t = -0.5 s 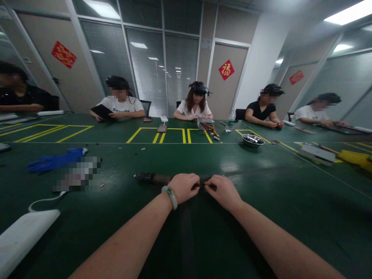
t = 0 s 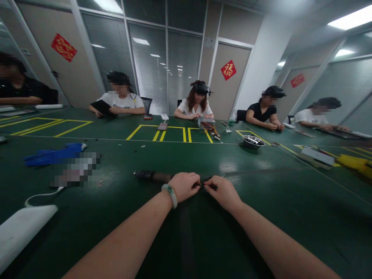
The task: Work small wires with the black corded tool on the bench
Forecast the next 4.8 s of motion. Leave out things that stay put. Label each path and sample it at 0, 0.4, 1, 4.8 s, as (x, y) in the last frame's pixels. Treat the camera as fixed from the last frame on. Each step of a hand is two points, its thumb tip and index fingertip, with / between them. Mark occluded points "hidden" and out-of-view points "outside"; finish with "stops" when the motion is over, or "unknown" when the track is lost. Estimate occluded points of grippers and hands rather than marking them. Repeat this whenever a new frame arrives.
black corded electric screwdriver: (166, 178) (166, 178) (167, 178) (305, 186)
left hand: (199, 187)/(198, 185) (199, 186)/(199, 183) (199, 186)/(198, 183) (202, 188)/(201, 175)
right hand: (207, 186)/(206, 187) (206, 186)/(204, 186) (206, 186)/(204, 186) (242, 168)/(246, 159)

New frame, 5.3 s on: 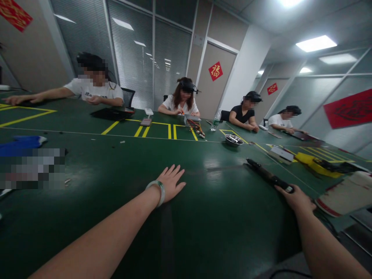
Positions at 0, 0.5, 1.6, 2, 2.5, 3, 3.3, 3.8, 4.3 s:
black corded electric screwdriver: (269, 176) hidden (152, 177) stops

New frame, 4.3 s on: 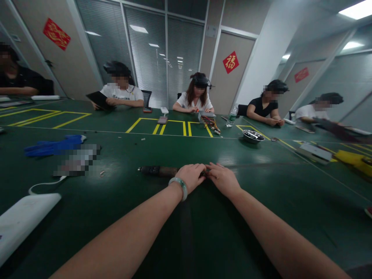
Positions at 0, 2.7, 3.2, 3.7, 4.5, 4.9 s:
black corded electric screwdriver: (171, 172) (296, 178) hidden hidden (179, 170) (177, 169)
right hand: (211, 175)/(207, 175) (301, 183)/(335, 175) unknown

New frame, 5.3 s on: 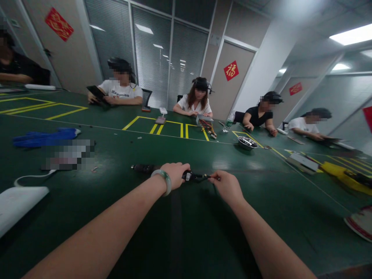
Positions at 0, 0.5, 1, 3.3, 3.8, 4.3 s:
black corded electric screwdriver: (161, 170) (165, 172) (166, 171) hidden (286, 192) (286, 192)
left hand: (185, 180)/(189, 173) (196, 180)/(197, 178) (197, 179)/(196, 178) (195, 184)/(192, 169) (197, 184)/(197, 170) unknown

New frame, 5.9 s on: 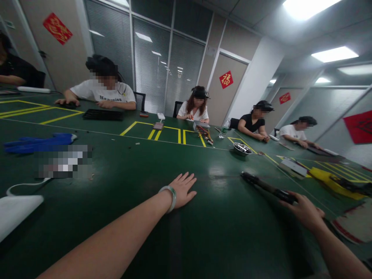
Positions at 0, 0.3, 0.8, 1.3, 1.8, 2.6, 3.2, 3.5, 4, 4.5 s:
black corded electric screwdriver: (269, 188) (219, 179) (163, 182) stops
left hand: (197, 193)/(198, 179) (201, 194)/(203, 171) (193, 173)/(195, 162) (194, 188)/(196, 183) stops
right hand: (278, 198)/(283, 191) (230, 188)/(232, 178) (189, 190)/(193, 173) (213, 194)/(214, 194) (210, 189)/(209, 188) (204, 188)/(202, 187) (203, 188)/(202, 187) (203, 188)/(201, 187) stops

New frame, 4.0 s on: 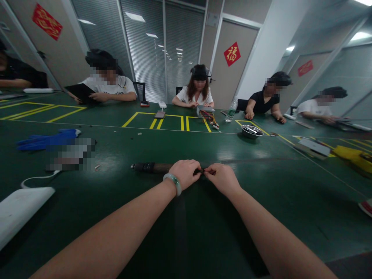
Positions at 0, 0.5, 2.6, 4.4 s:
black corded electric screwdriver: (164, 168) (164, 169) (300, 180) (291, 172)
right hand: (207, 173)/(206, 173) (205, 171)/(204, 172) (177, 180)/(169, 170) (293, 180)/(302, 175)

